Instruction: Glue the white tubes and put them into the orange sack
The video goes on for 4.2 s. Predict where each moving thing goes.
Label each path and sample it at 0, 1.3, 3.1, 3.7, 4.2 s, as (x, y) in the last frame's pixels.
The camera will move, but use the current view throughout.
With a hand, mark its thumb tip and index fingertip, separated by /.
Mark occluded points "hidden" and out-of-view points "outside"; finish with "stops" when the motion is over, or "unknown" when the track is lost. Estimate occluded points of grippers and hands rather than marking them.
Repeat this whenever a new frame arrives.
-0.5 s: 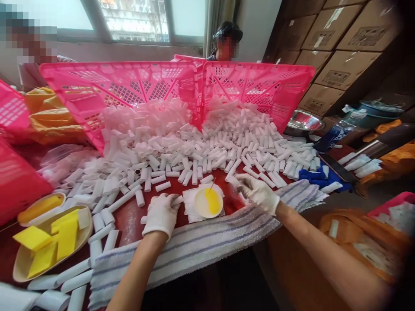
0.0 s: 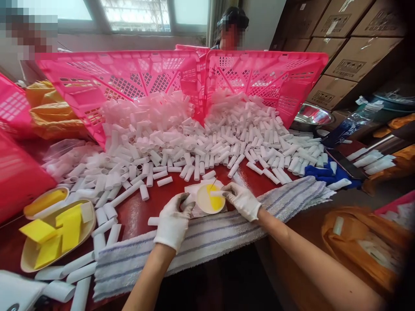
white tube: (188, 200) (206, 218) hidden hidden hidden
white tube: (218, 193) (227, 213) hidden hidden hidden
white tube: (154, 221) (154, 221) (180, 205) (179, 206) (191, 206)
white tube: hidden hidden (258, 180) (219, 195) (220, 202)
left hand: (193, 202)/(188, 194) (216, 221)/(208, 213) (179, 203)/(174, 201) (184, 206)/(181, 200) (196, 207)/(191, 200)
right hand: (221, 192)/(223, 193) (234, 205)/(231, 203) (256, 177)/(250, 178) (226, 198)/(223, 191) (228, 206)/(222, 198)

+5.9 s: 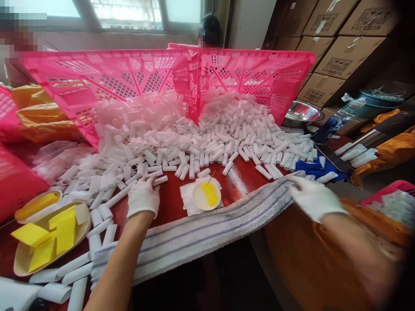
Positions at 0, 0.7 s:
white tube: (160, 181) (182, 191)
white tube: (228, 168) (217, 186)
left hand: (157, 185)/(155, 178) (180, 195)/(179, 188)

